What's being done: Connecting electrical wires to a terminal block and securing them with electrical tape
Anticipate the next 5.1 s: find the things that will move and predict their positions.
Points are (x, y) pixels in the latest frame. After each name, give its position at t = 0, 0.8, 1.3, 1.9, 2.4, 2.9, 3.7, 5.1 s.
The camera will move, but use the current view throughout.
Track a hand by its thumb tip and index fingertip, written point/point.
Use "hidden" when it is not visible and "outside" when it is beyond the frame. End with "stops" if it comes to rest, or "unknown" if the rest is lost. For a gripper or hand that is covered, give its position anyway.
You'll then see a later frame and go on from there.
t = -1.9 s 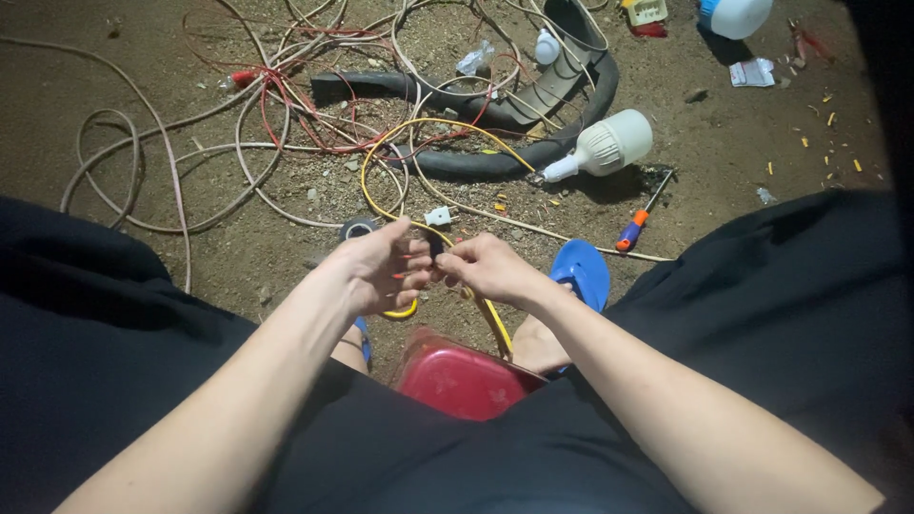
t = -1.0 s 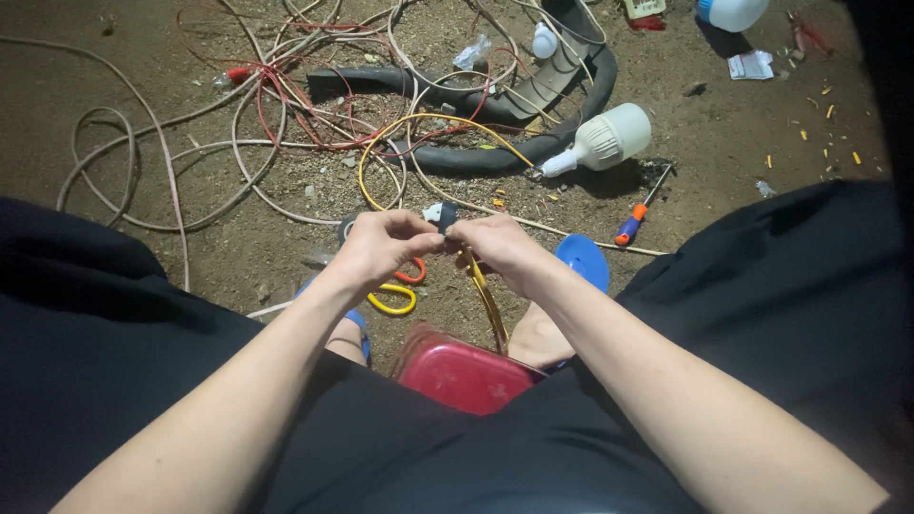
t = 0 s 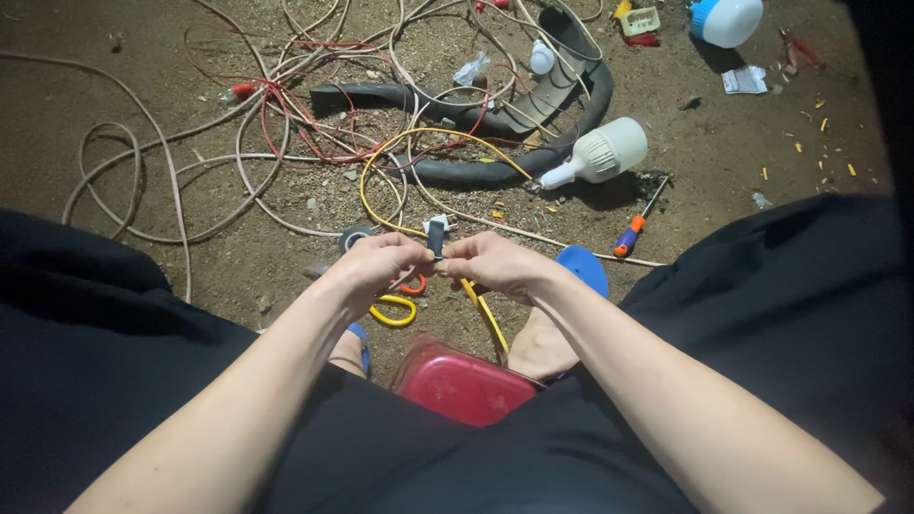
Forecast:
strip of black electrical tape: (436, 238) (438, 242) (433, 254) (430, 255) (437, 259) (443, 259) (454, 258) (458, 257)
long off-white electrical cable: (261, 330) (260, 327) (182, 209) (179, 210) (273, 329) (284, 322) (283, 311) (276, 308)
left hand: (432, 267)/(428, 265) (430, 249)/(428, 252) (425, 255)/(423, 259) (422, 256)/(416, 265) (435, 279)/(434, 272) (435, 268)/(437, 263) (429, 261)/(417, 264) (448, 267)/(444, 256)
right hand: (444, 271)/(435, 269) (433, 248)/(437, 260) (441, 270)/(454, 247) (436, 262)/(439, 254) (444, 264)/(447, 262) (450, 263)/(454, 257) (456, 254)/(460, 259) (452, 250)/(463, 255)

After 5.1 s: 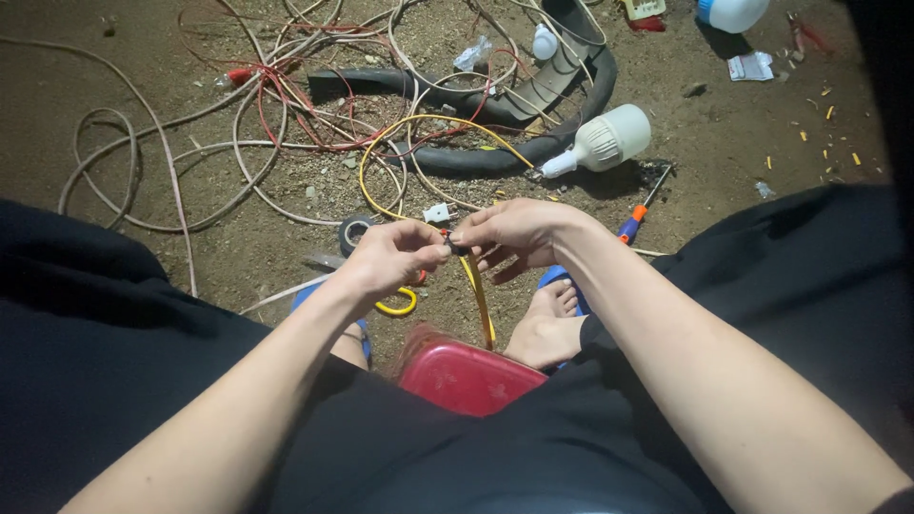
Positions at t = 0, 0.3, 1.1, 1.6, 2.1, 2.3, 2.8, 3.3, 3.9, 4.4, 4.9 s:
strip of black electrical tape: (457, 247) (442, 273) (448, 262) (439, 259) (434, 236) (444, 226) (448, 232) (447, 235) (455, 241) (452, 239) (449, 247)
yellow electrical wire: (398, 216) (402, 217) (402, 213) (401, 215) (400, 217) (372, 200) (389, 216) (379, 211) stops
long off-white electrical cable: (273, 298) (269, 310) (261, 314) (180, 198) (177, 199) (173, 195) (276, 316) (271, 310) stops
left hand: (447, 257)/(443, 246) (448, 258)/(441, 274) (439, 260)/(443, 265) (431, 252)/(430, 259) (424, 227)/(431, 239) (424, 214)/(414, 226) (441, 265)/(439, 244) (444, 261)/(439, 244) (441, 259)/(449, 242) (439, 254)/(443, 244) (436, 257)/(439, 246)
right hand: (451, 240)/(461, 245) (453, 255)/(456, 258) (453, 250)/(452, 253) (443, 258)/(444, 265) (432, 257)/(436, 264) (439, 249)/(444, 259) (448, 242)/(457, 252) (453, 239)/(459, 245) (462, 237)/(459, 248) (456, 221)/(455, 244) (458, 232)/(452, 234)

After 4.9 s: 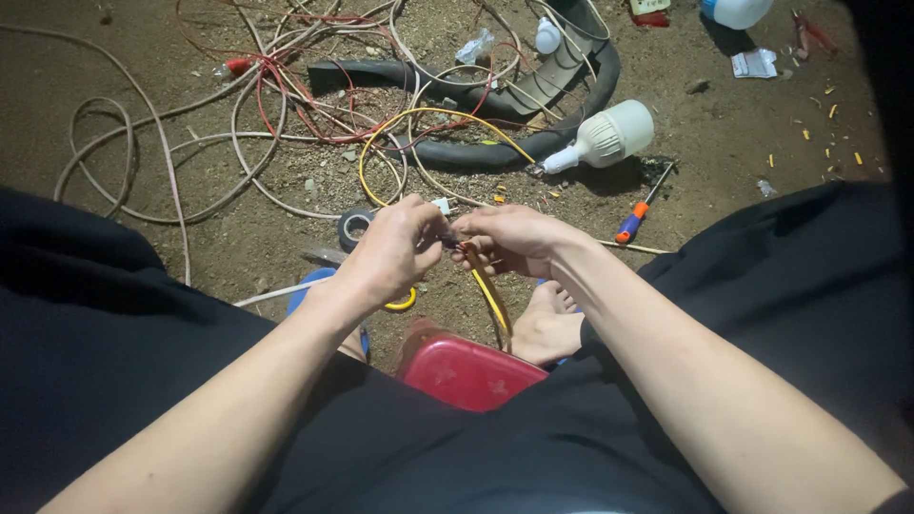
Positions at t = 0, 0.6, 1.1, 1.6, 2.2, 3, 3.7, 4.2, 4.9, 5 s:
strip of black electrical tape: (450, 240) (442, 238) (438, 235) (439, 251) (445, 256) (450, 248) (443, 246) (435, 227) (446, 228) (447, 237)
yellow electrical wire: (377, 200) (377, 198) (376, 200) (389, 211) (402, 214) (403, 213) (403, 212) (385, 201) (401, 209) (387, 205)
long off-white electrical cable: (270, 294) (269, 304) (272, 306) (271, 295) (277, 302) (273, 307) (263, 310) (180, 191) (268, 312) (269, 314)
left hand: (436, 249)/(439, 238) (428, 250)/(429, 244) (425, 248)/(430, 235) (426, 257)/(434, 247) (441, 243)/(437, 262) (442, 258)/(444, 260) (434, 237)/(436, 243) (425, 218)/(426, 229) (438, 249)/(435, 238) (435, 253)/(434, 244)
right hand: (459, 225)/(453, 226) (450, 246)/(447, 235) (449, 243)/(451, 237) (447, 259)/(451, 265) (447, 244)/(451, 251) (452, 242)/(455, 250) (452, 245)/(446, 236) (430, 243)/(429, 234) (442, 238)/(447, 246) (444, 241)/(448, 249)

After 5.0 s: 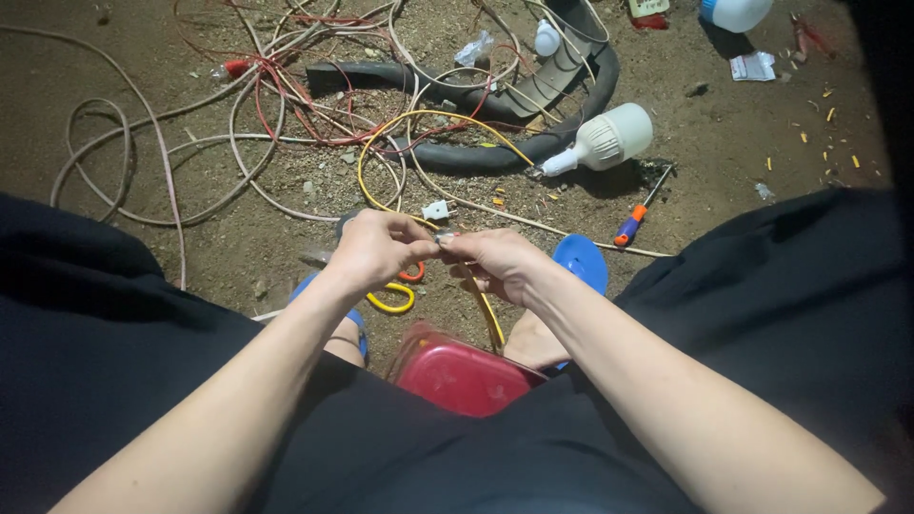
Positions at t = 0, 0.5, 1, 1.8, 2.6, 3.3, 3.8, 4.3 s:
strip of black electrical tape: (444, 238) (444, 253) (447, 247) (455, 242) (441, 224) (439, 223) (442, 239) (429, 251)
long off-white electrical cable: (266, 316) (272, 317) (278, 312) (280, 312) (275, 302) (272, 303) (271, 312) (345, 298)
left hand: (432, 254)/(431, 246) (439, 270)/(436, 258) (435, 259)/(439, 250) (439, 254)/(446, 252) (430, 227)/(432, 219) (428, 231)/(431, 221) (431, 244)/(422, 237) (427, 265)/(414, 262)
right hand: (441, 243)/(446, 250) (443, 248)/(449, 259) (449, 242)/(458, 250) (458, 230)/(463, 249) (438, 238)/(442, 217) (443, 240)/(439, 217) (451, 248)/(435, 226) (444, 262)/(425, 237)

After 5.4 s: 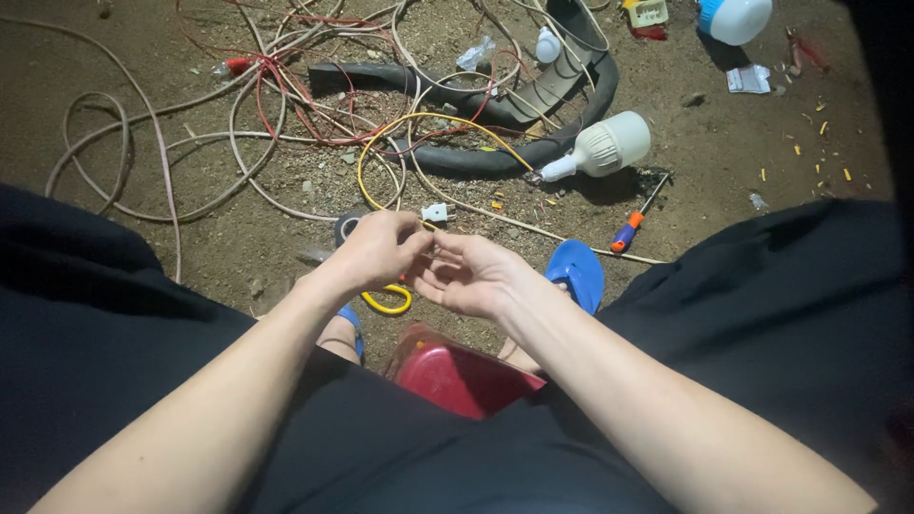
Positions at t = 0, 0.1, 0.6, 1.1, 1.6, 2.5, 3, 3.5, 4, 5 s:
yellow electrical wire: (380, 207) (378, 205) (382, 207) (382, 206) (389, 207) (393, 211) stops
long off-white electrical cable: (170, 193) (173, 194) (266, 317) (269, 316) (170, 192) (348, 298) (269, 320) (345, 313) (359, 302) (356, 304)
left hand: (430, 240)/(422, 251) (431, 236)/(423, 248) (430, 242)/(427, 255) (432, 241)/(429, 251) (434, 246)/(434, 254) (431, 250)/(430, 255) (430, 251)/(430, 252) (424, 260)/(425, 271) (429, 254)/(436, 261) (432, 269)/(435, 263)
right hand: (437, 234)/(429, 246) (445, 227)/(441, 242) (445, 237)/(448, 250) (446, 241)/(445, 250) (450, 245)/(444, 250) (446, 248)/(441, 255) (444, 250)/(445, 260) (440, 265)/(443, 272) (452, 251)/(449, 260) (450, 250)/(445, 261)

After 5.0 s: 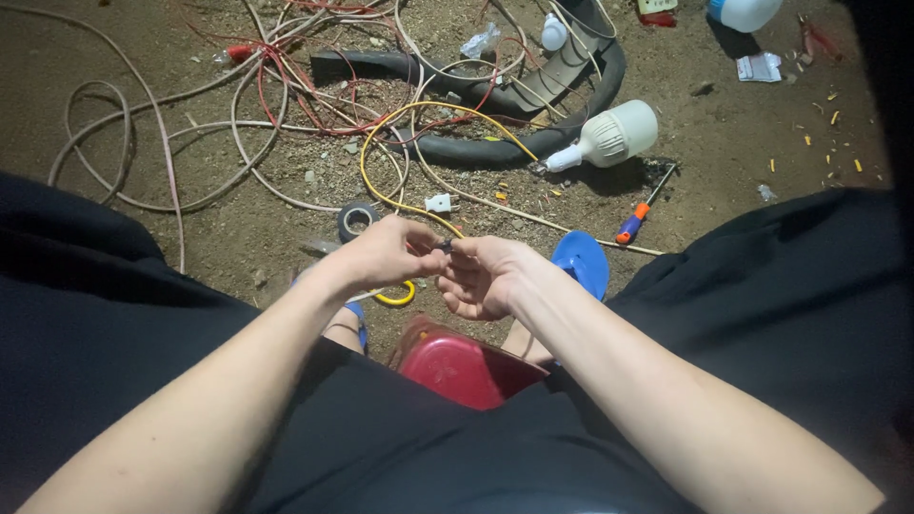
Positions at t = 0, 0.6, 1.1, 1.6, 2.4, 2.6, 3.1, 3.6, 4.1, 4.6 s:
strip of black electrical tape: (447, 246) (456, 258) hidden hidden hidden hidden (432, 229) (437, 249) (435, 238) (438, 203)
yellow electrical wire: (401, 206) (402, 205) (402, 206) (395, 206) (379, 200) (379, 199) (373, 192) (397, 204) (397, 207) (430, 218)
long off-white electrical cable: (361, 296) (173, 189) (295, 314) (289, 306) (291, 308) (288, 310) (363, 285) (355, 295) (372, 282) (166, 182)
left hand: (437, 261)/(440, 255) (437, 257)/(437, 266) (441, 265)/(434, 277) (446, 243)/(447, 246) (449, 236)/(442, 235) (444, 242)/(438, 247) (434, 243)/(425, 243) (442, 252)/(435, 258) (439, 250)/(432, 258) (430, 203)/(423, 216)
right hand: (454, 242)/(450, 253) (454, 250)/(445, 265) (462, 237)/(449, 266) (462, 229)/(464, 244) (461, 227)/(462, 239) (459, 238)/(462, 247) (441, 229)/(443, 238) (448, 242)/(448, 250) (446, 225)/(446, 237) (459, 203)/(443, 228)

